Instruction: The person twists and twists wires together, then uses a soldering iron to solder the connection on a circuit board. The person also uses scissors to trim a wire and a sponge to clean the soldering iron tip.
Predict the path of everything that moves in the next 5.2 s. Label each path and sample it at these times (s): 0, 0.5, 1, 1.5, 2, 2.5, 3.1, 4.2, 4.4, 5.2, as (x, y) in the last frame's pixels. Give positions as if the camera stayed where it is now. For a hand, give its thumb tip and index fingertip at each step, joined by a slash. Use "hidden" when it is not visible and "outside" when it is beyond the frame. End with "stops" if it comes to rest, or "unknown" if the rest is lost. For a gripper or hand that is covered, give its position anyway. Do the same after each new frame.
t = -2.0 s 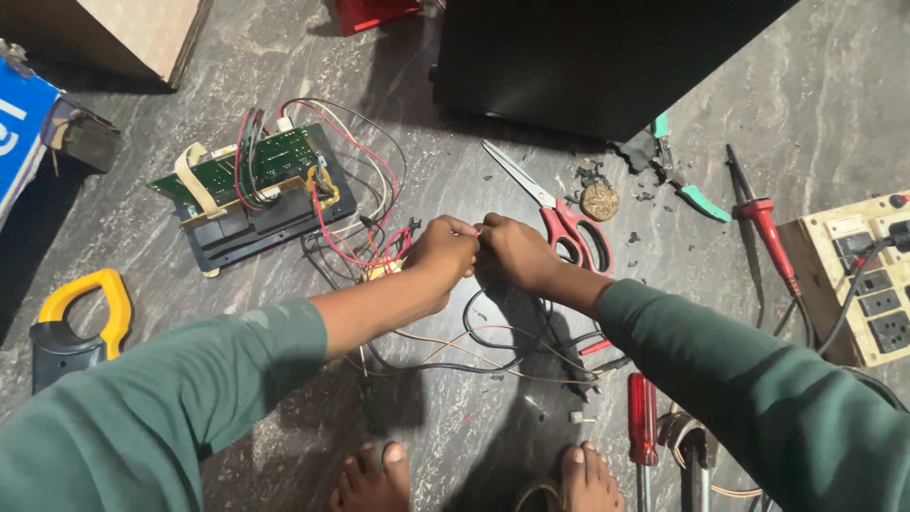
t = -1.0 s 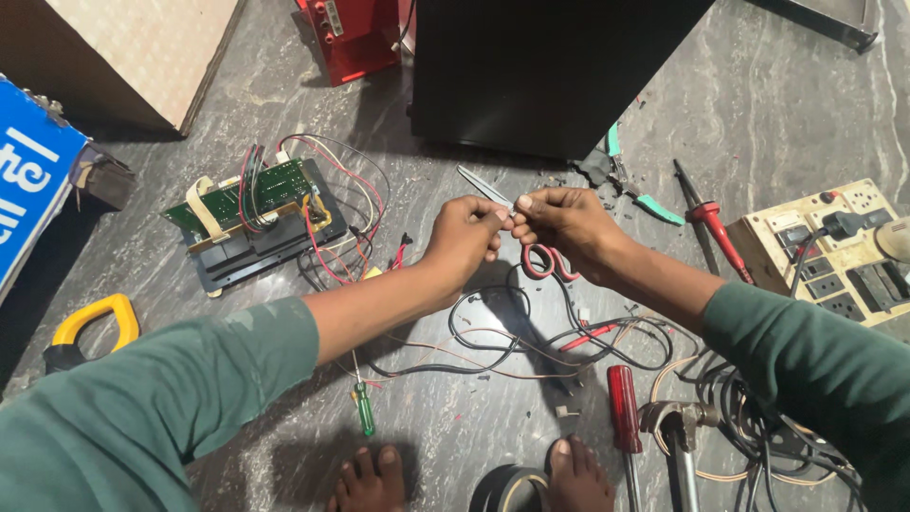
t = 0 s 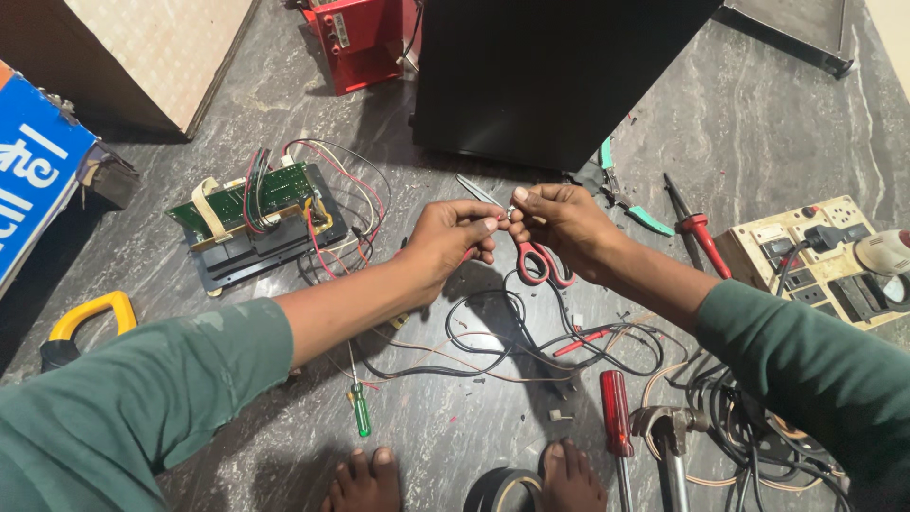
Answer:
yellow transformer with red wires: (386, 305) (393, 319) (397, 320) (404, 315) (402, 313) (396, 316) (395, 315) (375, 275) stops
left hand: (495, 222)/(505, 217) (494, 217)/(504, 211) (497, 219)/(506, 217) (483, 226)/(493, 220) (486, 215)/(496, 213) (476, 214)/(487, 211) (483, 207)/(492, 205) (502, 232)/(506, 237) (500, 236)/(507, 235) (470, 234)/(476, 235)
right hand: (522, 193)/(517, 209) (523, 186)/(522, 200) (522, 191)/(525, 207) (507, 194)/(503, 212) (511, 184)/(508, 202) (499, 178)/(496, 197) (503, 175)/(503, 194) (534, 186)/(536, 206) (530, 187)/(535, 205) (492, 199)/(492, 215)

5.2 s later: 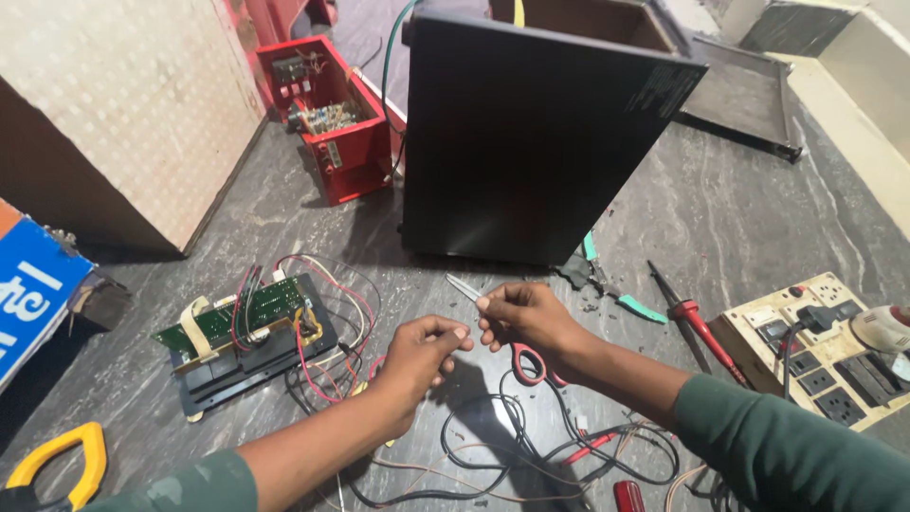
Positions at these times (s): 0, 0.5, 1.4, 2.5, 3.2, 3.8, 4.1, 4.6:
yellow transformer with red wires: (364, 391) (393, 450) (370, 471) (331, 470) stops
left hand: (461, 336)/(467, 337) (467, 331)/(466, 334) (474, 323)/(472, 322) (476, 339)/(479, 336) (488, 340)/(484, 336) (475, 332)/(470, 330) (478, 334)/(472, 331) (460, 328)/(457, 327)
right hand: (480, 302)/(482, 316) (480, 312)/(481, 323) (492, 322)/(487, 320) (493, 353)/(487, 336) (500, 331)/(508, 343) (514, 349)/(501, 336) (492, 333)/(500, 335) (483, 346)/(482, 324)

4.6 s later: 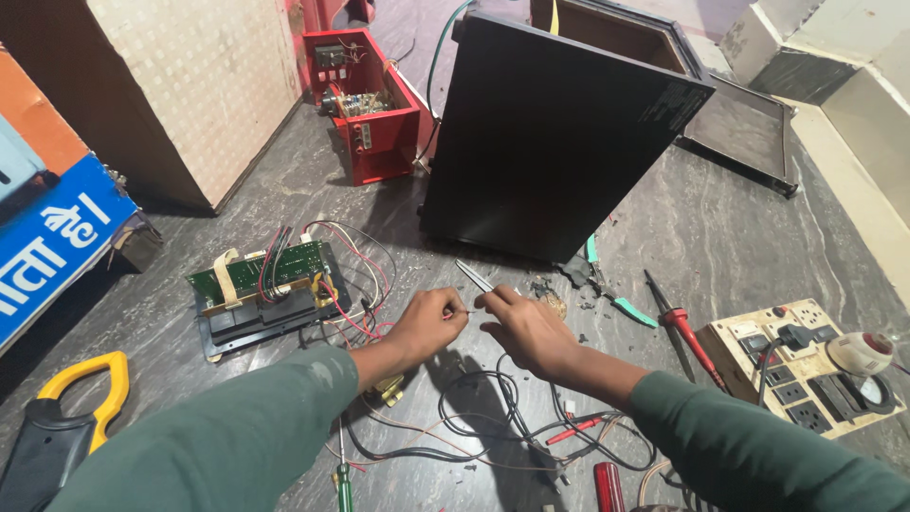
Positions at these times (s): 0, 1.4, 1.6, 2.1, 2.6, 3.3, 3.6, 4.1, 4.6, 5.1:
black power cord: (483, 421) (482, 419) (483, 419) (483, 419) (485, 417) (482, 420) (482, 421) (484, 425) (485, 421) (507, 435)
left hand: (464, 314)/(460, 314) (473, 338)/(467, 337) (474, 333)/(471, 331) (460, 339)/(458, 338) (463, 333)/(461, 332) (460, 336)/(462, 337) (449, 330)/(451, 334) (452, 350)/(451, 347) (473, 337)/(475, 338) (520, 345)/(523, 350)
right hand: (485, 330)/(486, 310) (479, 335)/(491, 336) (481, 304)/(496, 324) (479, 340)/(480, 335) (474, 318)/(496, 339) (472, 332)/(474, 333) (473, 325)/(497, 345) (462, 353)/(454, 345) (478, 325)/(486, 338) (523, 345)/(521, 344)

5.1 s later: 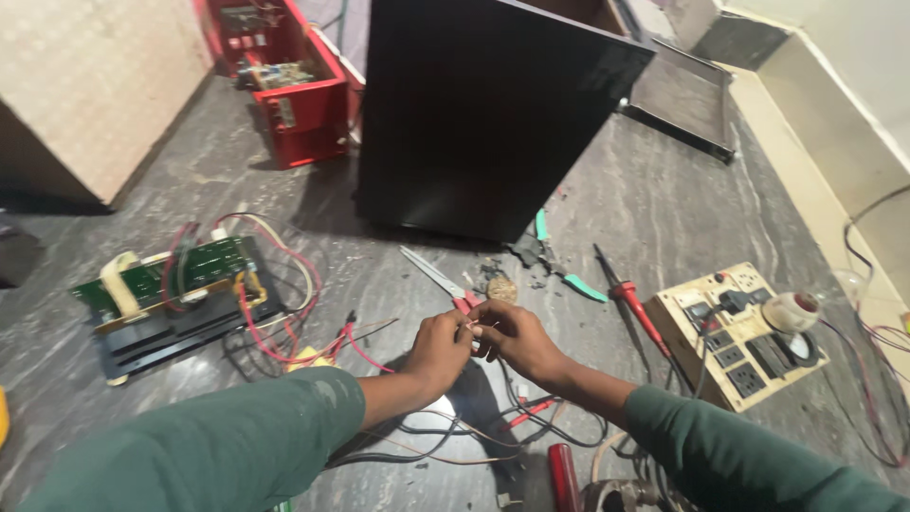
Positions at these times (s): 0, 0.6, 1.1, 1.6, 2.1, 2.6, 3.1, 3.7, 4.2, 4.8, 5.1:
red-handled soldering iron: (626, 293) (626, 293) (626, 293) (626, 293) (626, 293) (626, 293) (621, 306) (619, 304) (602, 349) (588, 331) (535, 315)
red-handled scissors: (464, 299) (464, 299) (464, 299) (448, 311) (432, 315) (427, 317) (427, 317) (427, 317) (427, 317) (435, 311) (440, 306)
small round flux tin: (500, 292) (500, 292) (492, 293) (495, 331) stops
black power cord: (462, 420) (448, 428) (440, 435) (435, 439) (430, 441) (431, 438) (432, 439) (431, 435) (431, 431) (432, 428) (427, 421)
left hand: (471, 327)/(475, 332) (464, 327)/(460, 331) (464, 341)/(472, 335) (453, 355)/(461, 350) (459, 347)/(462, 344) (462, 344)/(465, 342) (466, 346)/(463, 346) (460, 340)/(459, 343) (461, 338)/(459, 341) (428, 337)/(426, 319) (416, 357)/(410, 331)
right hand: (474, 328)/(473, 326) (556, 345)/(560, 334) (486, 322)/(491, 298) (480, 368)/(482, 328) (484, 373)/(483, 328) (579, 316)/(597, 283) (619, 338)/(648, 333) (615, 322)/(632, 340) (601, 374)/(613, 384) (590, 355)/(599, 356) (545, 335)/(563, 337)

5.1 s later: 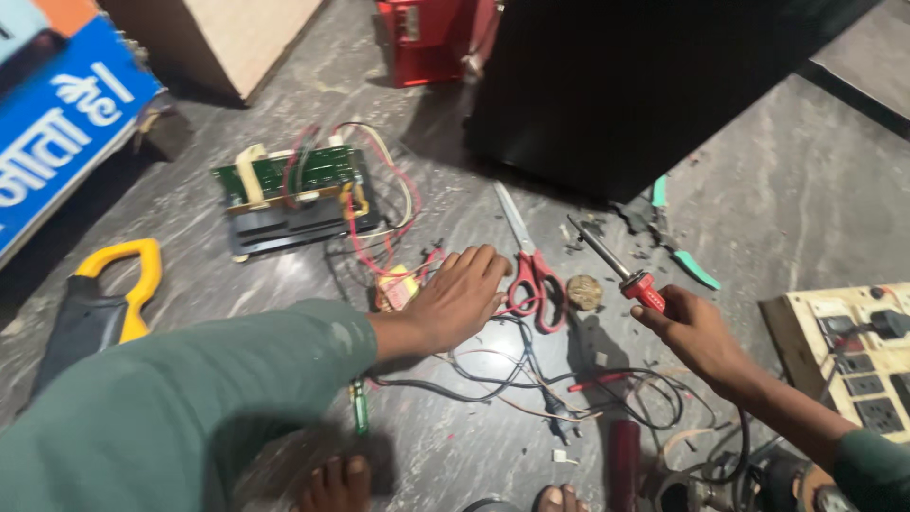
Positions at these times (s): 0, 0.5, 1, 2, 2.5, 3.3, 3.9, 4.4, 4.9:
red-handled soldering iron: (638, 286) (592, 275) (608, 284) (684, 316) (674, 310) (670, 304) (662, 298) stops
small dark transformer block: hidden (290, 338) (350, 353) (534, 260) (531, 267) (528, 262) (527, 256) stops
left hand: (499, 300)/(498, 275) (370, 381)/(369, 353) (356, 374)/(352, 333) (539, 280)/(540, 246) (536, 288)/(530, 256) (533, 284)/(530, 249) (531, 275)/(529, 240) stops
right hand: (637, 310)/(656, 317) (603, 295)/(608, 301) (615, 305)/(618, 315) (675, 336)/(676, 326) (666, 332)/(671, 324) (661, 326)/(664, 318) (656, 321)/(661, 314) stops

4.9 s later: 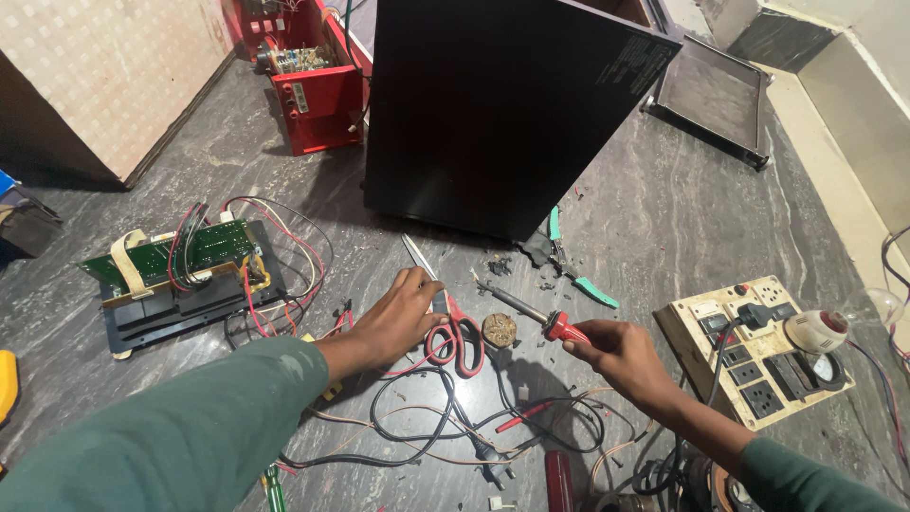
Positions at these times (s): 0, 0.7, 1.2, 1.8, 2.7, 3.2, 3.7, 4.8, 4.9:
red-handled soldering iron: (557, 327) (554, 326) (555, 323) (556, 323) (555, 326) (552, 326) (550, 326) (579, 322) (587, 322)
small dark transformer block: (438, 302) (440, 300) (440, 299) (440, 300) (440, 302) (439, 299) (438, 302) (404, 274) (395, 263)
left hand: (446, 319)/(439, 284) (445, 317)/(439, 282) (446, 317)/(439, 282) (445, 318)/(438, 284) (447, 318)/(438, 284) (446, 318)/(439, 282) (444, 321)/(436, 283) (413, 287)/(395, 257) (406, 277)/(383, 250)
right hand: (567, 342)/(571, 335) (565, 342)/(568, 335) (565, 340)/(567, 333) (566, 341)/(568, 333) (565, 343)/(568, 334) (563, 342)/(566, 335) (559, 343)/(563, 337) (586, 336)/(590, 332) (595, 335)/(599, 337)

